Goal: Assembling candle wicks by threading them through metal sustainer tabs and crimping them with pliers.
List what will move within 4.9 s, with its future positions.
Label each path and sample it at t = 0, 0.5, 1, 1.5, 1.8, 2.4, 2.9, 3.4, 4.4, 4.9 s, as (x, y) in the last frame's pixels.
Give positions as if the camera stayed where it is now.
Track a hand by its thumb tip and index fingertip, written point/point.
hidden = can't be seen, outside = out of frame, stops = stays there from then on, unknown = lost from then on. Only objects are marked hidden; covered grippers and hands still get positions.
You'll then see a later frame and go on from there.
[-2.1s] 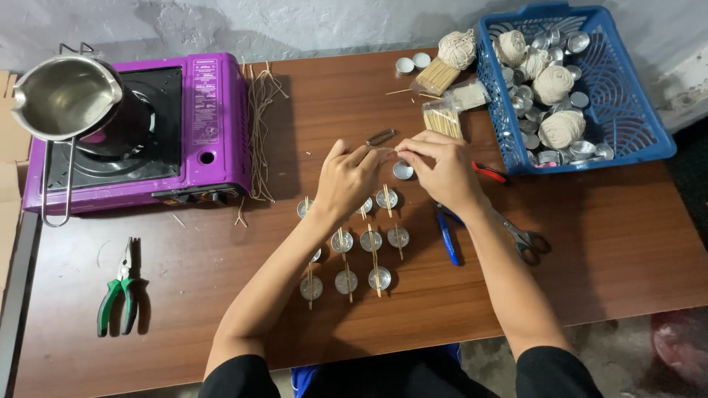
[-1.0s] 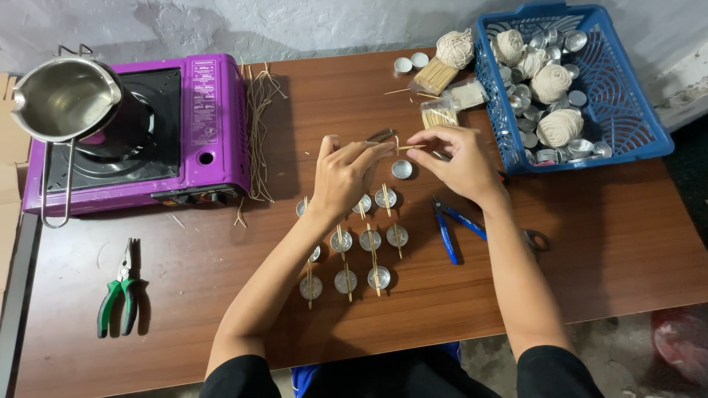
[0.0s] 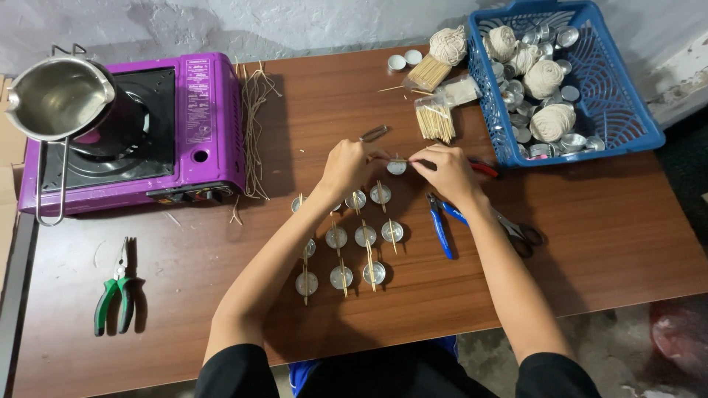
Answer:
small aluminum tealight cup: (396, 166) (396, 166) (396, 166) (396, 166) (396, 166) (395, 164) (417, 184) (422, 253) (396, 269) (397, 270)
pair of wooden sticks with wick: (398, 160) (397, 161) (397, 164) (398, 164) (398, 163) (398, 162) (419, 183) (424, 253) (397, 268) (400, 272)
left hand: (386, 162)/(386, 158) (385, 163)/(378, 150) (384, 166)/(377, 151) (381, 168)/(378, 152) (379, 168)/(376, 152) (290, 160)/(290, 154) (272, 170)/(277, 171) (279, 172)/(282, 177) stops
right hand: (413, 163)/(410, 162) (414, 165)/(411, 164) (412, 166)/(409, 162) (414, 168)/(409, 159) (416, 168)/(409, 154) (398, 179)/(397, 157) (411, 199)/(427, 183) (412, 265)/(432, 254) (402, 287)/(410, 261) (409, 246)/(401, 208)

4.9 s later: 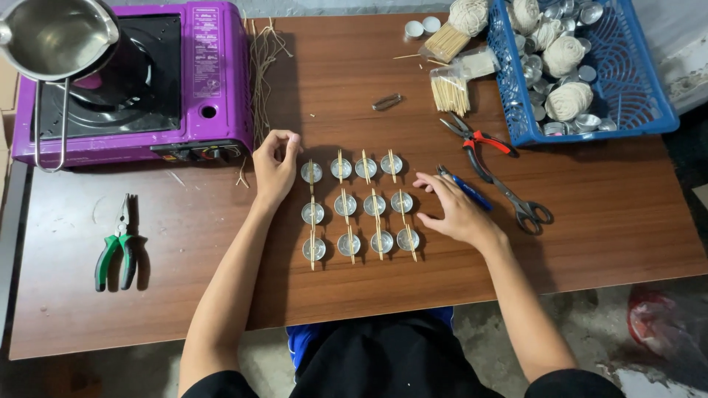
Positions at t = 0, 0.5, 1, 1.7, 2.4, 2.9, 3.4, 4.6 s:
left hand: (295, 134)/(298, 140) (297, 135)/(299, 140) (297, 135)/(299, 140) (297, 135)/(300, 140) (297, 134)/(299, 139) (298, 135)/(299, 137) (305, 135)/(303, 137) (330, 88)/(303, 95)
right hand: (421, 216)/(416, 178) (409, 216)/(409, 173) (409, 213)/(406, 176) (423, 212)/(419, 177) (437, 196)/(441, 179) (429, 173)/(432, 160) (426, 173)/(435, 161) (442, 163)/(449, 159)

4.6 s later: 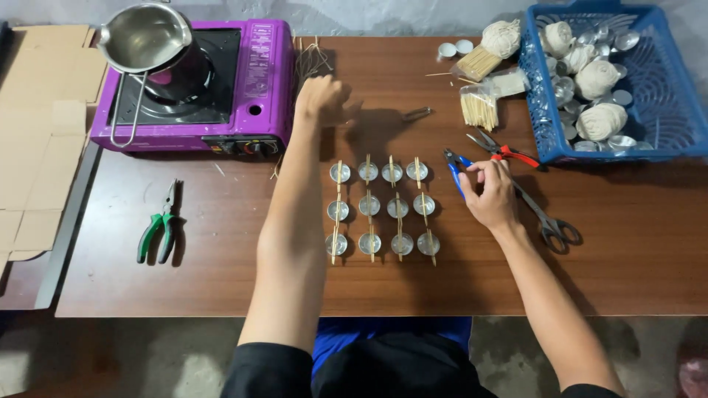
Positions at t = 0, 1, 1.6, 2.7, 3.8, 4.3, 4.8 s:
small aluminum tealight cup: hidden hidden (554, 61) (563, 45) (424, 138) stops
left hand: (362, 100)/(336, 106) (323, 130)/(322, 149) (326, 134)/(326, 151) (331, 136)/(321, 155) (333, 136)/(328, 151) stops
right hand: (464, 174)/(471, 171) (613, 98)/(614, 93) (548, 71)/(550, 54) (556, 58)/(552, 33) (438, 152)/(438, 124) (457, 185)/(477, 161) (432, 154)/(424, 135)

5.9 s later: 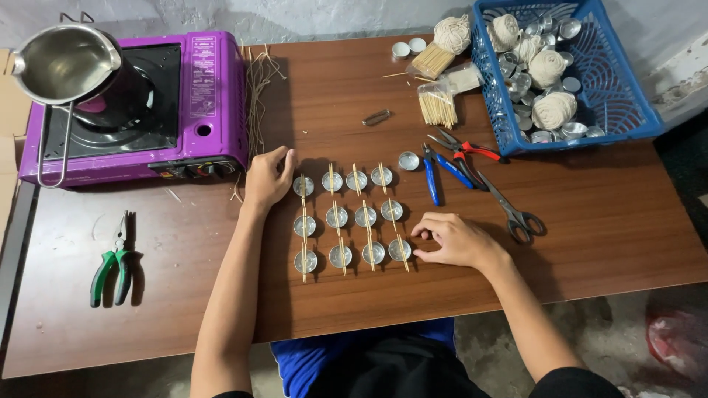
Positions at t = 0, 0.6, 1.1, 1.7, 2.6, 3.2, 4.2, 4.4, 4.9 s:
small coil of thin wire: (376, 117) (376, 117) (376, 117) (375, 115) (347, 119) (348, 103) (340, 98) stops
left hand: (293, 152)/(289, 167) (293, 151)/(290, 167) (295, 150)/(290, 165) (296, 150)/(290, 163) (339, 111)/(342, 100) (338, 105)/(337, 95) (329, 106)/(330, 91) (327, 105)/(325, 86) (334, 110)/(331, 95)
right hand: (419, 255)/(418, 236) (420, 243)/(420, 232) (419, 158)/(420, 151) (380, 114)/(382, 102) (363, 114)/(361, 109) (359, 108)/(366, 87) (362, 105)/(363, 100) (362, 105)/(365, 101) (375, 118)/(379, 99)

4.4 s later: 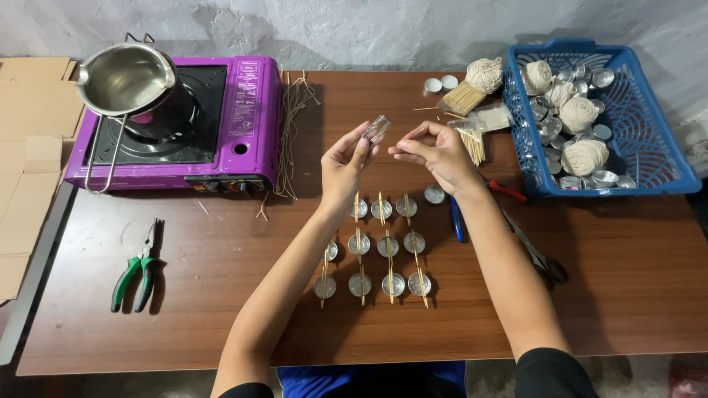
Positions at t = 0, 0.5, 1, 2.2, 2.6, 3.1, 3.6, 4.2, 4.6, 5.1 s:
small coil of thin wire: (377, 128) (378, 130) (375, 135) (388, 140) (396, 150) (398, 180) (398, 168) (392, 154) (382, 135) (388, 133)
left hand: (366, 139)/(366, 121) (372, 144)/(370, 129) (370, 142)/(367, 130) (393, 150)/(379, 138) (400, 158)/(389, 153) (398, 163)/(396, 146) (380, 155)/(383, 149) (373, 144)/(371, 145) (360, 133)/(360, 137) (361, 132)/(363, 136)
right hand: (400, 143)/(403, 138) (412, 155)/(416, 137) (464, 215)/(484, 196) (428, 183)/(429, 166) (397, 150)/(394, 151) (401, 179)/(396, 178) (404, 168)/(398, 166) (394, 160)/(390, 150) (439, 195)/(453, 173) (451, 236)/(483, 211)

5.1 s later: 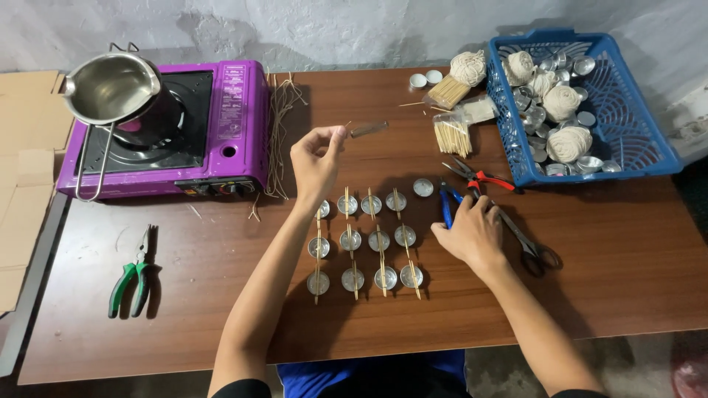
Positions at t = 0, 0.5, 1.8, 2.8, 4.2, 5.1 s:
small coil of thin wire: (370, 128) (372, 126) (368, 121) (390, 157) stops
blue-handled wire cutters: (450, 199) (415, 179) (385, 155) (411, 140) (456, 237) (456, 237)
left hand: (343, 129)/(346, 133) (347, 130)/(349, 130) (343, 129)/(346, 129) (339, 132)/(341, 131) (362, 142)/(363, 144) (365, 144)/(366, 145)
right hand: (440, 229)/(471, 203) (430, 170)/(399, 186) (399, 149)/(378, 167) (416, 136)/(401, 147) (473, 156)/(476, 160) (469, 155)/(471, 162)

